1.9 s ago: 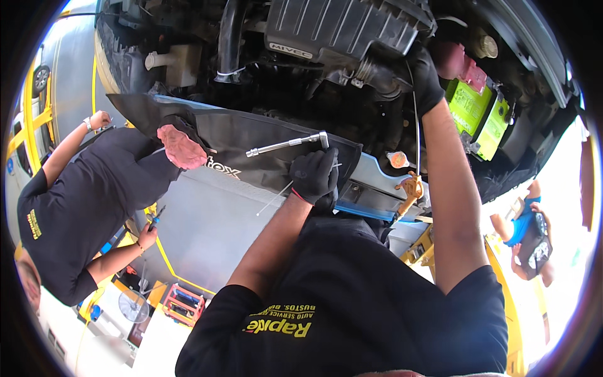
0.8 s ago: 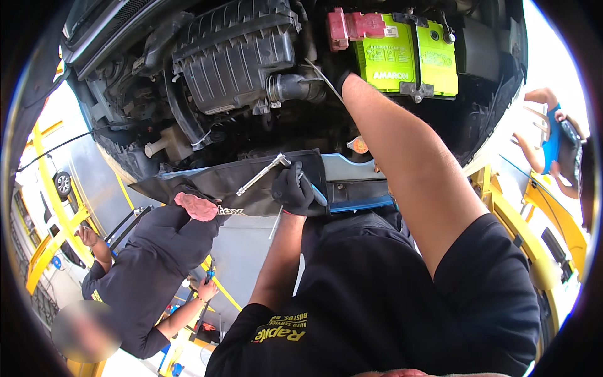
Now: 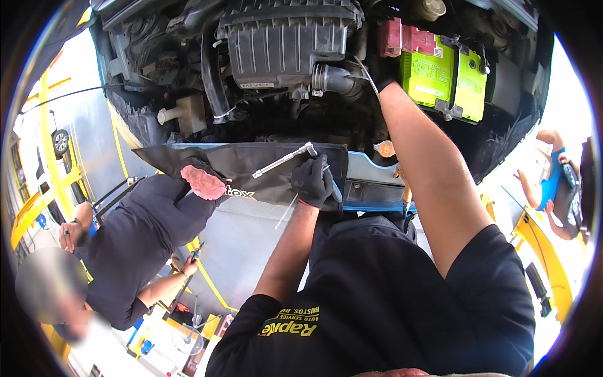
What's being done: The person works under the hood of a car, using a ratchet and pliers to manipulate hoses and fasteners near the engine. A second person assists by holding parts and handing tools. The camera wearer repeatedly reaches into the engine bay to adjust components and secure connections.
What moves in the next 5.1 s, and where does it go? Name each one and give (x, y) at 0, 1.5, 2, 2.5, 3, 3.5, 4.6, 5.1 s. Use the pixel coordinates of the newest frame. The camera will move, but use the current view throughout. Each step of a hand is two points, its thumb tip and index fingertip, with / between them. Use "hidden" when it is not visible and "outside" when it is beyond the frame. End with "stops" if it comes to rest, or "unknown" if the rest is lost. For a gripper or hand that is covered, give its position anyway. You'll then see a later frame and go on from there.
white plastic zip tie: (295, 199) (295, 197) (306, 173) (324, 132) hidden hidden outside outside
left hand: (324, 168)/(324, 155) (329, 171)/(327, 157) (285, 155)/(285, 144) (335, 49)/(333, 40) (357, 8)/(350, 3) (357, 14)/(355, 10) (359, 20)/(356, 16) (359, 22)/(355, 18)

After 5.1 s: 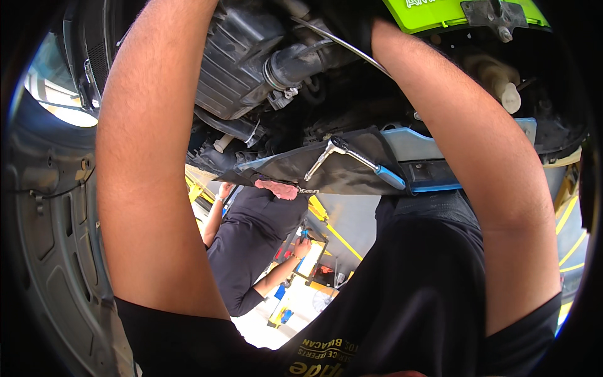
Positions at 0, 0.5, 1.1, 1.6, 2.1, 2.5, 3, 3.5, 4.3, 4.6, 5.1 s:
white plastic zip tie: (138, 24) (133, 29) (138, 22) (223, 129) (322, 238) (383, 243) (353, 173) (358, 193) (316, 89) (305, 88) (309, 94)
left hand: outside outside outside (129, 22)/(143, 7) (286, 203)/(290, 192) (278, 191)/(297, 176) (310, 218)/(317, 208) (351, 191)/(356, 187) (291, 100)/(277, 88) (281, 102)/(260, 86) (276, 105)/(258, 91)
right hand: outside outside outside outside/(287, 11) (434, 150)/(419, 124) (362, 222)/(356, 210) (399, 197)/(385, 193) (359, 181)/(350, 168) (334, 97)/(333, 89) (320, 94)/(322, 86) (327, 102)/(324, 93)

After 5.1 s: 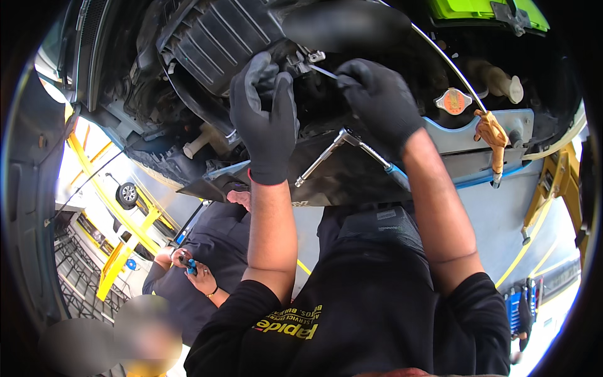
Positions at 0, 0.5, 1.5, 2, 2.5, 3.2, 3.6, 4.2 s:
white plastic zip tie: (325, 73) (292, 55) outside hidden hidden hidden hidden (292, 78)
left hand: (287, 78)/(268, 59) (282, 106)/(265, 92) (330, 58)/(335, 48) (340, 58)/(343, 53) (336, 87)/(334, 76) (338, 63)/(336, 65) (296, 76)/(287, 74) (295, 78)/(287, 78)
right hand: (345, 82)/(342, 73) (309, 55)/(286, 37) (308, 33)/(299, 27) (327, 33)/(312, 18) (336, 42)/(332, 41) (331, 45)/(317, 41) (332, 56)/(313, 48) (332, 67)/(316, 58)

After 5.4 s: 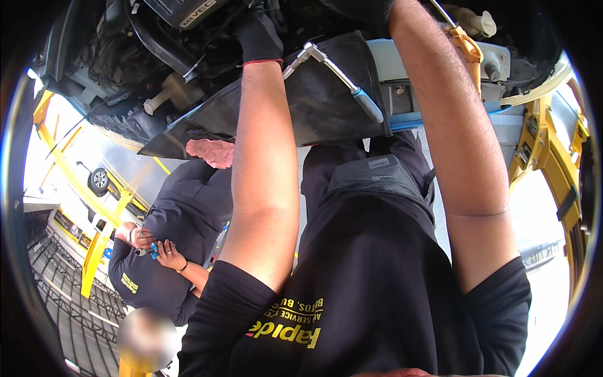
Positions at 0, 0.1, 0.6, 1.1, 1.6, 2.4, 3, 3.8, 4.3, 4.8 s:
left hand: outside (273, 4)/outside outside outside (231, 3)/(218, 3) outside outside outside outside outside
right hand: outside outside outside outside outside/(291, 1) outside outside outside outside outside

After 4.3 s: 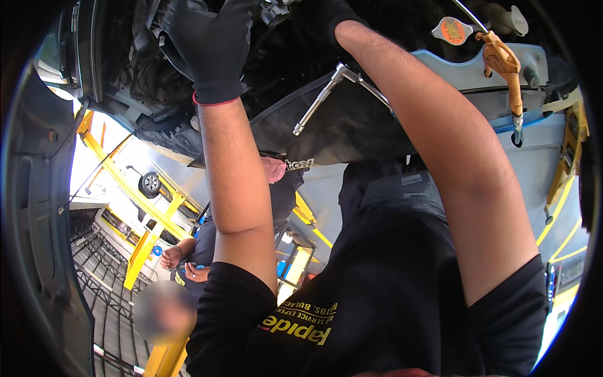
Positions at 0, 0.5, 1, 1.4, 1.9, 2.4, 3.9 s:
white plastic zip tie: hidden hidden hidden (241, 3) (237, 5) (251, 1) (148, 58)
left hand: outside outside outside/(204, 4) (195, 1)/(183, 12) (244, 9)/outside (254, 11)/outside (62, 159)/(55, 156)
right hand: (286, 12)/outside (291, 12)/outside (297, 18)/outside (297, 20)/(300, 5) (300, 17)/(302, 1) (300, 15)/(301, 11) (344, 14)/(343, 9)

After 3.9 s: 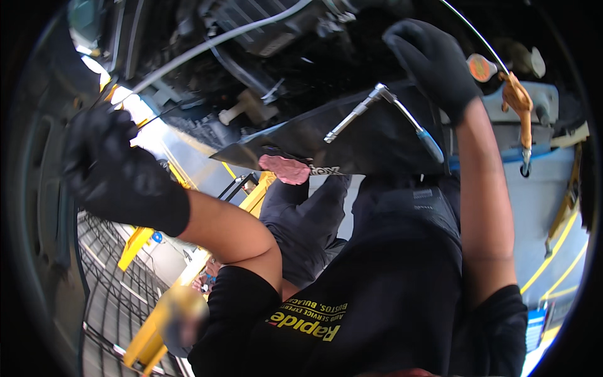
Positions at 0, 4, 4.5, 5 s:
right hand: (393, 41)/(392, 35) (337, 23)/(339, 12) (361, 32)/(364, 26) (350, 27)/(357, 22)

